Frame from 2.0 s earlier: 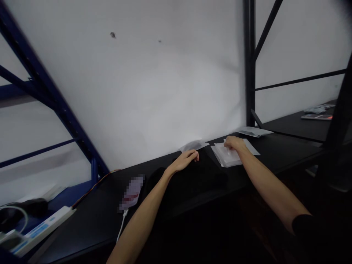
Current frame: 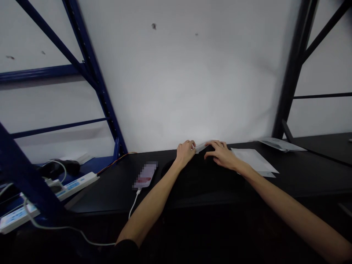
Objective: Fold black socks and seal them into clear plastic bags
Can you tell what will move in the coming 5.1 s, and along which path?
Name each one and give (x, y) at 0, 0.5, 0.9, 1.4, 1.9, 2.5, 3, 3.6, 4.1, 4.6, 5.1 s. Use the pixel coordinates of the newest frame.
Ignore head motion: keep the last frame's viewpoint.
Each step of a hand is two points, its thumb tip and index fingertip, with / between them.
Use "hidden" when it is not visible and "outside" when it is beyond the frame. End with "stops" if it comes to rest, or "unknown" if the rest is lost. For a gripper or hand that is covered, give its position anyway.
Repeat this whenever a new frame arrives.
clear plastic bag with label: (201, 147) (201, 144) (205, 146) (207, 148) (195, 144) (195, 147) (199, 143) (199, 143) (207, 140) (207, 143) (205, 147)
black socks: (210, 155) (207, 151) (210, 154) (212, 155) (208, 150) (208, 148) (209, 153) (214, 147) (216, 146) (216, 147) (215, 149)
left hand: (193, 149)/(195, 146) (193, 148)/(195, 146) (203, 153)/(202, 153) (203, 153)/(203, 150) (190, 144)/(191, 139) (194, 146)/(197, 144) (196, 145)/(198, 140) (203, 147)/(207, 141) (203, 147)/(207, 142) (201, 148)/(207, 143) (202, 151)/(209, 147)
right hand: (216, 157)/(205, 157) (212, 151)/(216, 144) (208, 146)/(214, 145) (206, 153)/(207, 151) (210, 153)/(211, 148) (210, 152)/(209, 148) (210, 156)/(209, 152) (213, 147)/(213, 145) (216, 142)/(216, 141) (214, 143)/(217, 141) (213, 152)/(217, 147)

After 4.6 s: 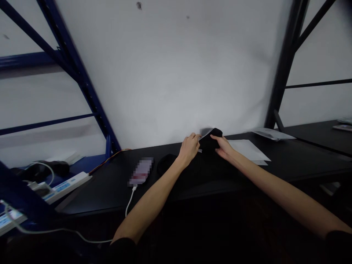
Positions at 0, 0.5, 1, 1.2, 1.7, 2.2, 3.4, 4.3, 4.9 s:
clear plastic bag with label: (202, 136) (201, 140) (193, 144) (195, 145) (201, 143) (205, 146) (199, 148) stops
black socks: (211, 139) (210, 141) (208, 142) (207, 142) (204, 141) (205, 142) (199, 146) stops
left hand: (197, 141)/(202, 136) (198, 144)/(204, 140) (203, 145)/(209, 139) (205, 146)/(212, 140) (214, 149)/(221, 148) unknown
right hand: (209, 136)/(212, 134) (208, 145)/(212, 140) (205, 145)/(206, 141) (205, 144)/(207, 141) (205, 144)/(206, 144) (203, 141)/(201, 138) (205, 138)/(203, 143) stops

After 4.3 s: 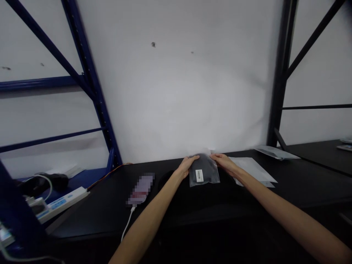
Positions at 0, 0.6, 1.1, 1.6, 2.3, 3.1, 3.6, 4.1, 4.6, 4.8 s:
clear plastic bag with label: (203, 168) (203, 167) (203, 167) (201, 168) (200, 165) (196, 154) (202, 149) stops
black socks: (203, 166) (203, 165) (202, 166) (201, 167) (200, 164) (196, 153) (203, 148) stops
left hand: (201, 156)/(200, 156) (197, 156)/(197, 158) (192, 150)/(181, 144) (200, 146)/(199, 150) (194, 141)/(196, 144) (200, 132)/(201, 135) (194, 142)/(198, 140) (190, 166)/(187, 165) (185, 168)/(186, 163) (185, 168)/(186, 164)
right hand: (209, 155)/(208, 158) (207, 156)/(206, 160) (205, 159)/(206, 158) (204, 152)/(205, 154) (200, 147)/(204, 150) (193, 157)/(200, 159) (204, 149)/(205, 152) (205, 150)/(207, 156) (212, 165)/(210, 161) (212, 168)/(209, 163)

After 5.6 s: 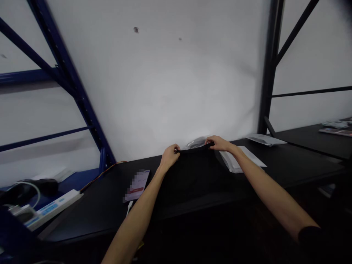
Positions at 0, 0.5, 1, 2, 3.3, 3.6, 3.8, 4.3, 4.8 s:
black socks: (194, 153) (197, 165) (198, 172) (192, 160) (188, 168) (184, 165) (182, 161) (202, 159) (204, 159)
left hand: (178, 154)/(180, 152) (182, 173)/(184, 168) (175, 191)/(181, 180) (175, 161)/(175, 159) (159, 170)/(161, 166) (167, 150)/(170, 148) (179, 145)/(181, 144) (197, 155)/(199, 154) (198, 161)/(201, 156)
right hand: (210, 148)/(205, 146) (214, 162)/(216, 163) (223, 180)/(220, 173) (211, 155)/(213, 154) (187, 175)/(182, 162) unknown

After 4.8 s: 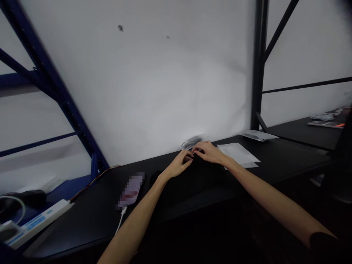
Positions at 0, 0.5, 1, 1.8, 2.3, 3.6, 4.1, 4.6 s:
black socks: (197, 159) (190, 161) (182, 156) (195, 154) (198, 162) stops
clear plastic bag with label: (237, 153) (237, 153) (237, 153) (237, 153) (236, 155) (231, 137) (188, 149) (183, 148)
left hand: (192, 161)/(195, 156) (185, 161)/(176, 170) (177, 155)/(174, 159) (194, 160)/(195, 153) (200, 172)/(207, 163) (193, 157)/(197, 152) (183, 154)/(186, 151) (172, 152)/(174, 150)
right hand: (194, 152)/(192, 154) (196, 163)/(197, 165) (195, 163)/(193, 163) (196, 154)/(200, 162) (220, 147)/(226, 145) (228, 136)/(228, 135) (188, 151)/(186, 151) (203, 170)/(191, 157)

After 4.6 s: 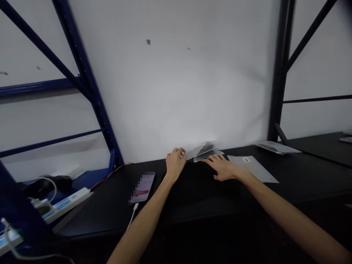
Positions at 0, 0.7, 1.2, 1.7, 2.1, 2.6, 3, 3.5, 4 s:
black socks: (209, 169) (211, 162) (211, 161) (214, 145) (206, 155) (207, 156) (196, 150) (207, 156) (216, 153)
clear plastic bag with label: (195, 152) (196, 150) (197, 151) (197, 151) (193, 151) (190, 157) (196, 158) (186, 162) (189, 158)
left hand: (183, 154)/(186, 153) (186, 156)/(189, 154) (186, 157)/(189, 155) (188, 154)/(189, 155) (190, 161)/(194, 150) (203, 167)/(202, 149) (191, 156)/(189, 152) (195, 163)/(202, 154) (198, 160)/(198, 150)
right hand: (214, 177)/(202, 161) (216, 163)/(208, 153) (214, 167)/(208, 153) (217, 149)/(215, 142) (220, 155)/(204, 152) (213, 154)/(206, 149) (206, 150)/(208, 152) (208, 147)/(203, 151) (211, 149)/(209, 150)

